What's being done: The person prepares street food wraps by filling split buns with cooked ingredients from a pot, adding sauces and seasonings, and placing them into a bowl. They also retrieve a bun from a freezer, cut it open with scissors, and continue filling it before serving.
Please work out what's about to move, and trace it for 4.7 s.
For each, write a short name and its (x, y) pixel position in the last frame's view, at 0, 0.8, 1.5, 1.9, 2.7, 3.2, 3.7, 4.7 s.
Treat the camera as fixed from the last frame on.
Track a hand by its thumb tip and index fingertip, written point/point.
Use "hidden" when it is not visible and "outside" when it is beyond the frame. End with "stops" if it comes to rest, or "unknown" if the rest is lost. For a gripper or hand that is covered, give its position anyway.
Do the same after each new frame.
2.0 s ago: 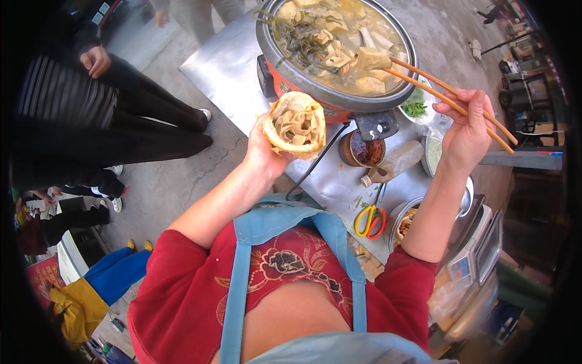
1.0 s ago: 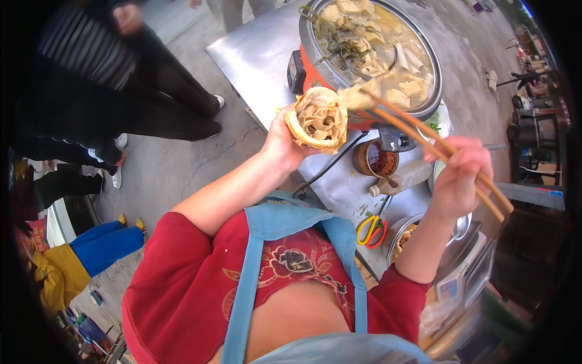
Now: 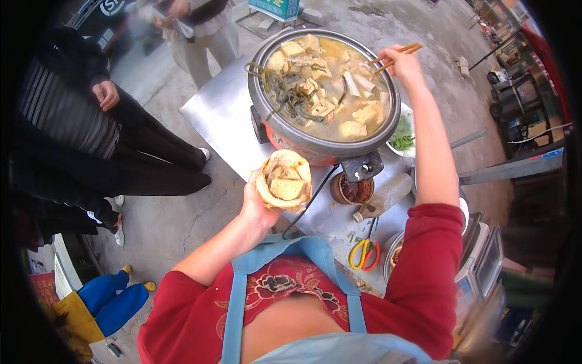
filled flatbread bun in paper sleeve: (285, 180) (282, 171) (275, 174) (284, 172) (283, 170) (282, 167) (283, 163) (295, 172)
pair of long wooden chopsticks: (393, 58) (420, 67) (364, 47) (401, 71) (395, 86) (398, 103) (415, 88) (349, 163)
tofu block: (286, 188) (284, 180) (278, 182) (287, 180) (286, 179) (284, 177) (286, 171) (298, 186)
clump of tofu skin strips: hidden hidden hidden hidden (333, 75) (327, 92) (352, 73) (286, 166)
left hand: (258, 165)/(280, 157) (258, 158)/(277, 152) (251, 163)/(270, 155) (259, 157)/(279, 153) (255, 158)/(278, 150) (256, 154)/(277, 147) (259, 152)/(280, 145) (272, 152)/(293, 148)
right hand: (385, 50)/(380, 55) (432, 49)/(416, 56) (358, 39)/(354, 44) (407, 54)/(402, 61) (421, 77)/(408, 81) (412, 87)/(400, 92) (457, 81)/(440, 85) (371, 142)/(361, 156)

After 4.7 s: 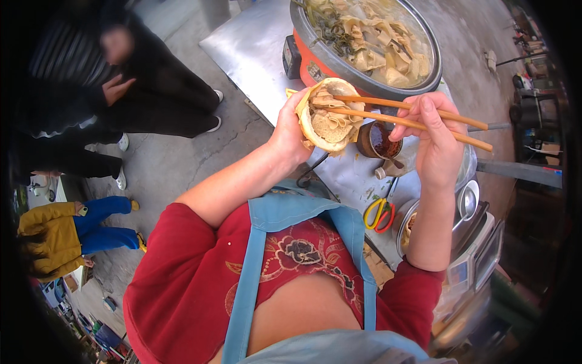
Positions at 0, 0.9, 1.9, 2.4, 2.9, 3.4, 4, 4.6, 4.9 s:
filled flatbread bun in paper sleeve: (330, 114) (321, 110) (324, 97) (327, 106) (325, 102) (327, 101) (324, 104) (322, 104) (318, 135)
pair of long wooden chopsticks: (405, 116) (466, 61) (491, 75) (395, 81) (406, 85) (398, 106) (416, 108) (444, 93) (398, 90)
clump of tofu skin strips: (329, 105) (321, 107) (326, 92) hidden hidden hidden hidden hidden hidden
large bunch of tofu skin strips: hidden (394, 26) (423, 24) (329, 95) (320, 94) (328, 94) (329, 94) (327, 102) (323, 132)
left hand: (306, 88)/(331, 87) (291, 89)/(317, 85) (298, 82)/(320, 79) (305, 87)/(328, 85) (297, 83)/(321, 79) (303, 83)/(328, 80) (296, 84)/(323, 81) (293, 85)/(318, 83) (301, 108)/(325, 111)
right hand: (433, 99)/(418, 112) (484, 60)/(469, 58) (535, 105)/(521, 99) (424, 55)/(413, 79) (455, 63)/(436, 82) (433, 95)/(415, 102) (474, 120)/(451, 114) (455, 94)/(448, 91) (395, 106)/(410, 73)

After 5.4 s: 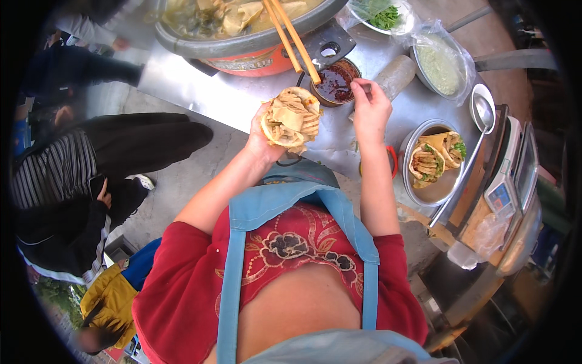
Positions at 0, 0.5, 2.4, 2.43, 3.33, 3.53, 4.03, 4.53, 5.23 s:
filled flatbread bun in paper sleeve: (292, 117) (290, 116) (300, 118) (299, 118) (326, 119) (320, 114) (303, 121) (326, 123) (443, 176)
small metal chili spoon: (355, 89) (349, 86) (323, 45) stops
clear plastic seasoning bottle: (394, 79) (394, 79) (394, 79) (383, 84) (382, 80) (352, 104) (394, 81) (370, 64) (370, 64)
large bunch of tofu skin strips: (295, 115) (292, 112) (302, 115) (302, 116) (329, 120) (320, 115) (305, 120) (329, 124) (451, 184)
left hand: (267, 100)/(293, 93) (265, 98)/(289, 91) (269, 98)/(299, 94) (269, 99)/(298, 95) (306, 96)/(328, 96) (302, 92)/(325, 91) (278, 103)/(306, 101) (305, 93)/(339, 100) (353, 114)/(351, 116)
right hand: (352, 87)/(356, 84) (358, 91)/(355, 88) (378, 87)/(411, 83) (377, 85)/(416, 85) (391, 85)/(442, 60) (382, 110)/(430, 78) (389, 80)/(410, 75) (322, 170)/(395, 114) (429, 177)/(477, 212)

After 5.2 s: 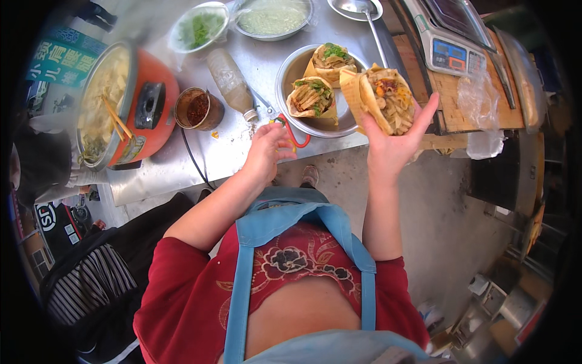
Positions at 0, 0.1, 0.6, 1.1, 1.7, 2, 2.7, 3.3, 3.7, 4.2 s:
filled flatbread bun in paper sleeve: (384, 100) (378, 92) (372, 87) (363, 93) (352, 95) (350, 99) (344, 106) (344, 106) (341, 98) (384, 89)
round steel serving bowl: (320, 91) (320, 91) (320, 91) (330, 89) (327, 91) (328, 93) (324, 96) (317, 93) (317, 86) (350, 71)
large bunch of tofu skin strips: (392, 98) (387, 90) (379, 84) (367, 91) (355, 93) (352, 96) (350, 102) (350, 102) (347, 94) (391, 86)
left hand: (282, 125)/(286, 127) (293, 129)/(298, 136) (317, 121)/(320, 118) (291, 78)/(290, 61) (292, 69)/(286, 56) (291, 70)/(288, 56) (291, 64)/(288, 53) (288, 60)/(287, 56) (284, 63)/(287, 58) (300, 22)/(310, 15)
right hand: (367, 112)/(435, 95) (364, 102)/(431, 88) (357, 89)/(411, 87) (348, 94)/(399, 96) (339, 102)/(375, 86) (339, 109)/(361, 98) (366, 114)/(367, 113) (363, 105)/(363, 102) (367, 97)/(365, 93) (346, 188)/(348, 182)

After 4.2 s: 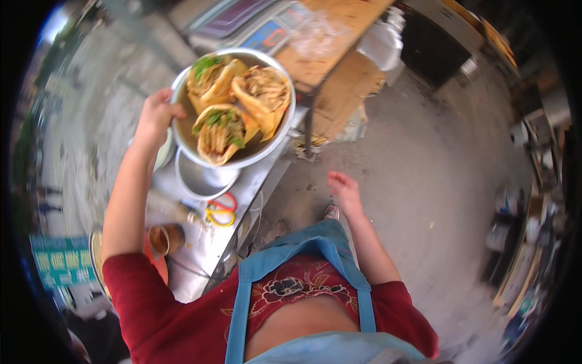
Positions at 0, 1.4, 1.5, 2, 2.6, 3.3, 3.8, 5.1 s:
filled flatbread bun in paper sleeve: (264, 94) (517, 141) (519, 134) (519, 100) (508, 73) (496, 40) (493, 27) (514, 41)
round steel serving bowl: (233, 108) (524, 129) (526, 120) (522, 88) (510, 65) (496, 33) (493, 21) (514, 33)
clear plastic door curtain: hidden hidden hidden hidden (466, 39) (466, 39) (484, 0) hidden
left hand: (180, 112)/(181, 100) (508, 117)/(508, 113) (510, 112)/(510, 108) (509, 85)/(508, 84) (501, 64)/(500, 62) (489, 32)/(489, 31) (486, 19)/(486, 19) (514, 33)/(514, 35)
right hand: (330, 181)/(329, 175) (436, 262)/(432, 265) (476, 221)/(473, 223) (513, 202)/(510, 203) (512, 102)/(512, 105) (505, 41)/(505, 42) (487, 4)/(486, 4) (510, 35)/(511, 35)

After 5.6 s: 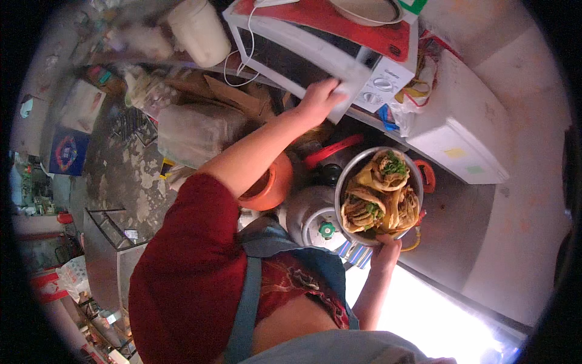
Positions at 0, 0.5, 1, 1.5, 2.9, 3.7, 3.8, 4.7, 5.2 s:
filled flatbread bun in paper sleeve: (402, 208) (343, 93) hidden hidden hidden hidden hidden hidden hidden
round steel serving bowl: (379, 196) (309, 81) (306, 37) (315, 42) hidden hidden hidden hidden hidden
white microwave door: (296, 62) (234, 85) (256, 83) (302, 59) (318, 56) stops
left hand: (342, 97)/(338, 90) (236, 137)/(255, 135) (265, 144)/(278, 143) (344, 114)/(335, 111) (305, 193)/(305, 190) (346, 287)/(346, 285) (340, 297)/(342, 294) (168, 320)/(169, 318) (60, 262)/(62, 259)
right hand: (380, 237)/(384, 225) (334, 120)/(334, 112) (329, 40)/(328, 40) (375, 142)/(374, 140) (368, 119)/(368, 125) (322, 318)/(313, 320) (324, 321)/(320, 320) (317, 262)/(319, 261) (200, 199)/(203, 198)

